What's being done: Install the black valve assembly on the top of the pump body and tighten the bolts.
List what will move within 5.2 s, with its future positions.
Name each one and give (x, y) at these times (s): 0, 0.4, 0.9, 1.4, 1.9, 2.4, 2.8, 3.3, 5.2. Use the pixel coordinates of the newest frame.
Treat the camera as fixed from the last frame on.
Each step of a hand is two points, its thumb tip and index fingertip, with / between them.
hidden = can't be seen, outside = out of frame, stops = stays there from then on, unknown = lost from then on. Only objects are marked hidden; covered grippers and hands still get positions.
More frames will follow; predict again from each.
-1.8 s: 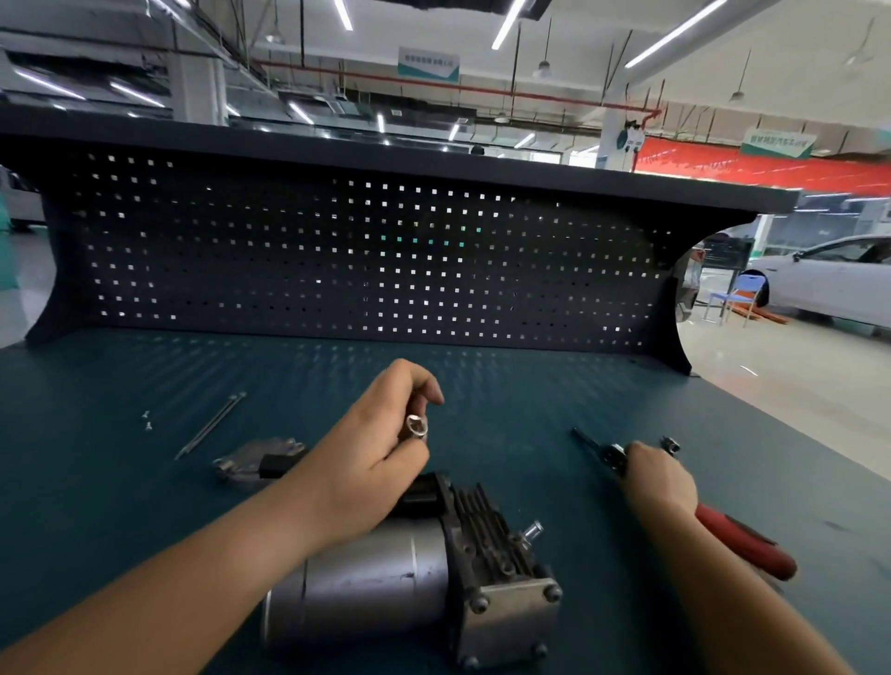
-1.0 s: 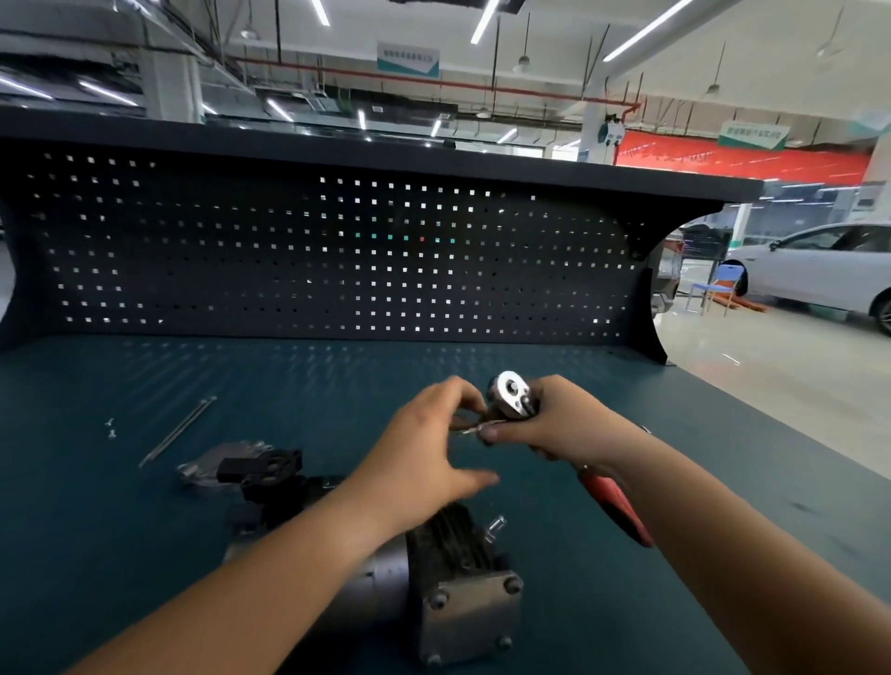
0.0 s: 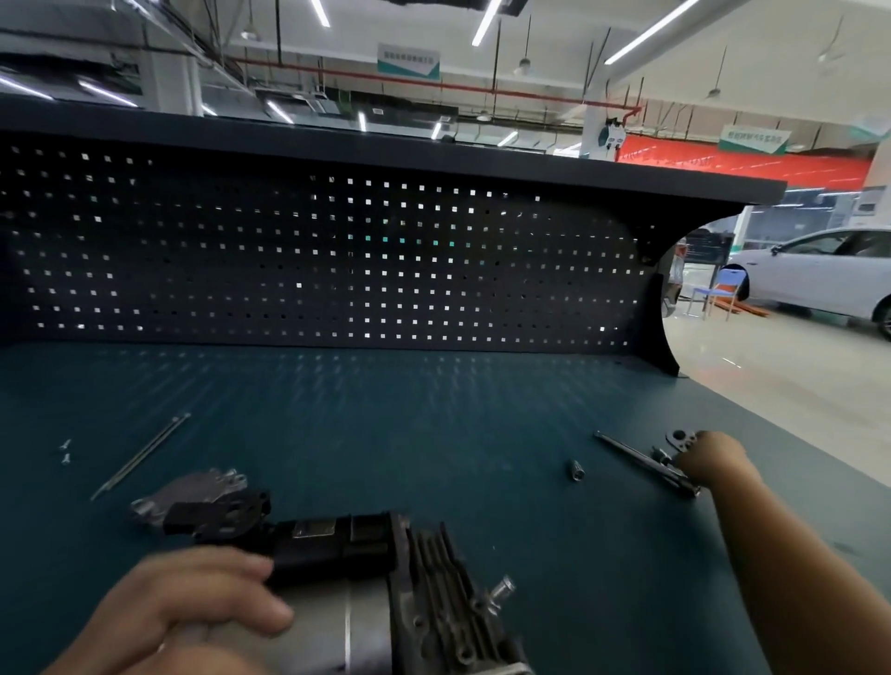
small chrome bit socket: (661, 455) hidden hidden hidden hidden hidden outside hidden hidden

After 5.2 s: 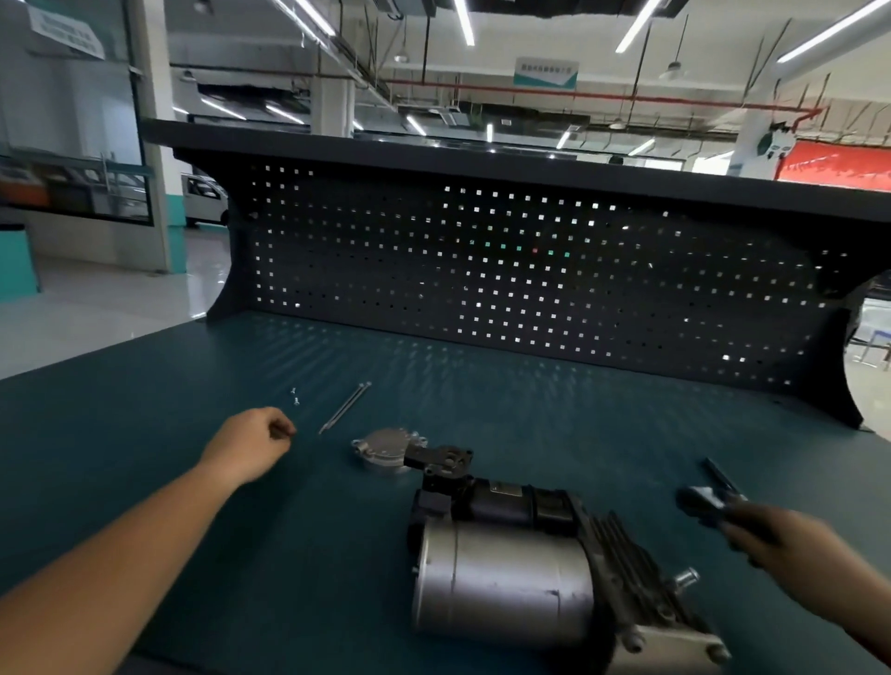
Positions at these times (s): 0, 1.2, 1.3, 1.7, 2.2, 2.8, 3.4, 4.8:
red-handled ratchet wrench: (759, 529) hidden hidden hidden hidden hidden hidden (744, 552)
short silver screw: (294, 391) (309, 399) (313, 398) (322, 398) (372, 401) (506, 408) (477, 437) (473, 450)
short silver screw: (297, 401) (303, 400) (303, 400) (323, 402) (359, 405) (438, 411) (432, 453) (441, 460)
left hand: (283, 443)/(294, 436) (297, 395)/(311, 387) (300, 397)/(319, 379) (322, 396)/(324, 392) (358, 364)/(359, 361) (449, 422)/(459, 387) (429, 458)/(439, 440) (436, 463)/(443, 450)
right hand: (734, 531)/(724, 529) (386, 407)/(386, 397) (382, 407)/(382, 397) (377, 395)/(378, 387) (354, 365)/(343, 343) (503, 409)/(502, 399) (481, 436)/(473, 427) (476, 442)/(464, 432)

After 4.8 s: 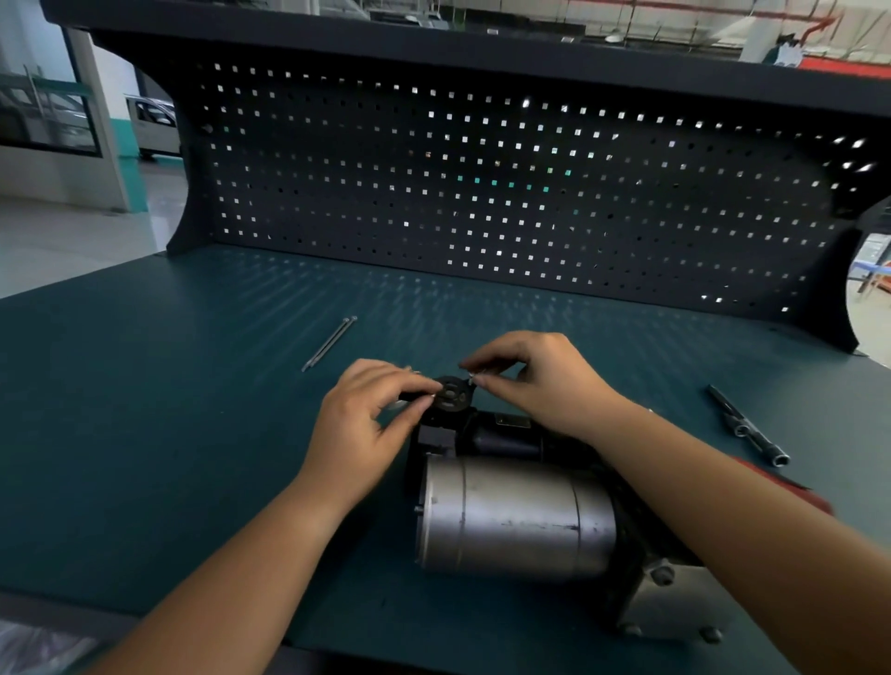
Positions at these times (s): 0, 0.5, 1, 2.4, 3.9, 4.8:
red-handled ratchet wrench: (773, 479) (773, 479) (712, 420) (509, 375) (527, 380) (539, 447)
small chrome bit socket: hidden hidden hidden (448, 375) (437, 366) (431, 363)
left hand: (431, 397)/(438, 382) (435, 400)/(434, 384) (406, 392)/(402, 368) (441, 400)/(430, 359) (435, 402)/(435, 375) (441, 367)/(447, 346)
right hand: (474, 373)/(460, 363) (540, 338)/(552, 329) (674, 403)/(673, 398) (510, 366)/(497, 375) (496, 358)/(489, 364) (495, 428)/(484, 406)

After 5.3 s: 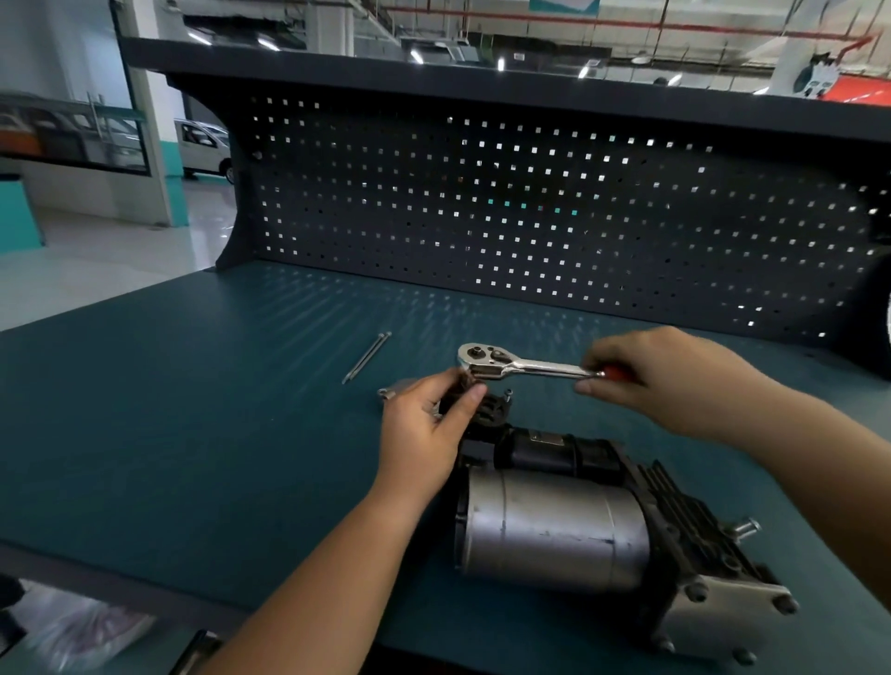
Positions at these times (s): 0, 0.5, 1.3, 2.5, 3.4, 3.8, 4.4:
red-handled ratchet wrench: (601, 373) (520, 462) (614, 390) (610, 380) (585, 438) (601, 357) (545, 491)
left hand: (483, 384)/(485, 366) (479, 383)/(469, 387) (481, 384)/(491, 379) (480, 381)/(490, 373) (486, 381)/(488, 374) (470, 378)/(479, 367) (469, 419)/(471, 400)
right hand: (566, 380)/(580, 379) (495, 464)/(456, 431) (670, 399)/(642, 386) (677, 406)/(662, 357) (626, 537)/(573, 458) (656, 356)/(620, 330) (548, 630)/(502, 507)

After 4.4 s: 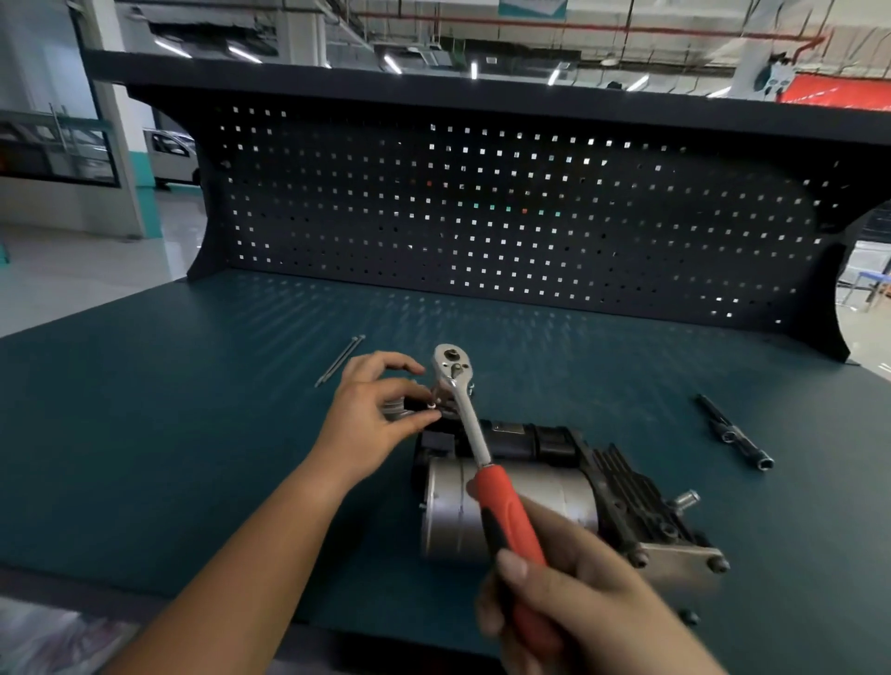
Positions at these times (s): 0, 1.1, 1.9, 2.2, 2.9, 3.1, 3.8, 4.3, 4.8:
red-handled ratchet wrench: (487, 470) (558, 371) (530, 437) (613, 405) (540, 438) (542, 437) (544, 413) (529, 428) (532, 417)
small chrome bit socket: hidden (429, 382) (441, 380) (533, 321) (443, 373) (444, 375) (440, 351) (438, 374) (437, 375)
left hand: (434, 413)/(434, 395) (429, 416)/(435, 392) (430, 413)/(437, 391) (434, 405)/(447, 397) (429, 411)/(435, 396) (414, 356)/(429, 336) (457, 303)/(472, 294) (434, 411)/(437, 398) (440, 408)/(434, 402)
right hand: (483, 591)/(453, 489) (559, 381)/(540, 369) (509, 500)/(522, 478) (607, 435)/(576, 437) (540, 470)/(515, 474) (528, 477)/(516, 476) (525, 456)/(532, 460) (517, 459)/(517, 469) (514, 446)/(516, 456)

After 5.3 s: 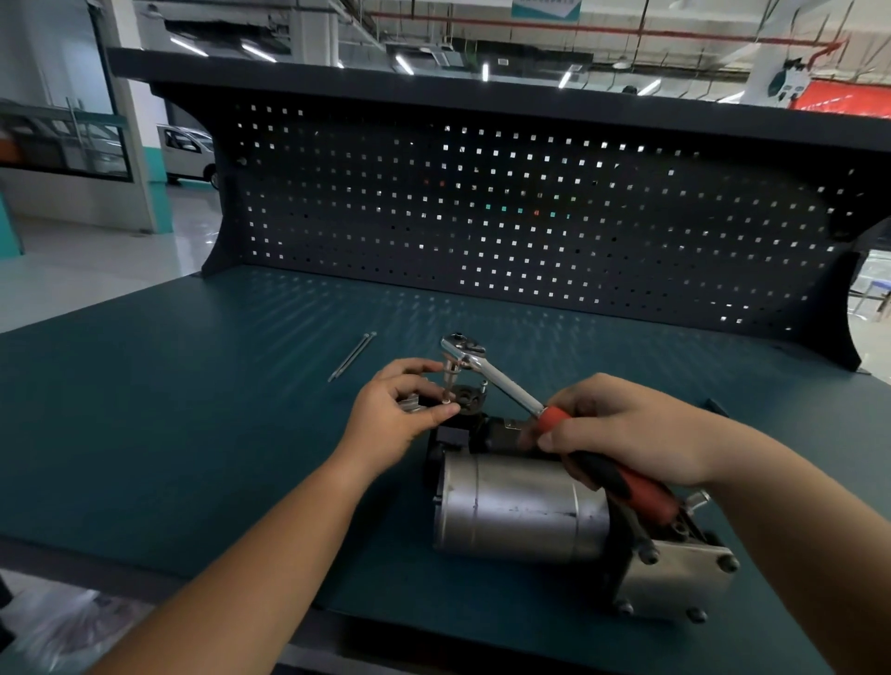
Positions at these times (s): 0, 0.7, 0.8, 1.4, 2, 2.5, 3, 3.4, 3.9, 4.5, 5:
red-handled ratchet wrench: (544, 413) (550, 409) (548, 402) (535, 313) (569, 360) (550, 401) (520, 309) (556, 392) (560, 350) (538, 415) (554, 386)
left hand: (454, 408)/(450, 399) (451, 390)/(450, 366) (446, 380)/(449, 363) (451, 378)/(460, 369) (452, 375)/(461, 368) (452, 377)/(462, 370) (454, 375)/(468, 364) (454, 373)/(466, 373) (475, 388)/(489, 364) (462, 375)/(446, 369) (446, 370)/(465, 367)
right hand: (529, 438)/(529, 450) (535, 439)/(528, 454) (541, 430)/(521, 451) (538, 318)/(528, 301) (570, 374)/(574, 353) (608, 473)/(583, 415) (523, 300)/(516, 293) (575, 433)/(612, 422) (578, 354)/(557, 354) (546, 490)/(558, 437) (559, 416)/(535, 382)

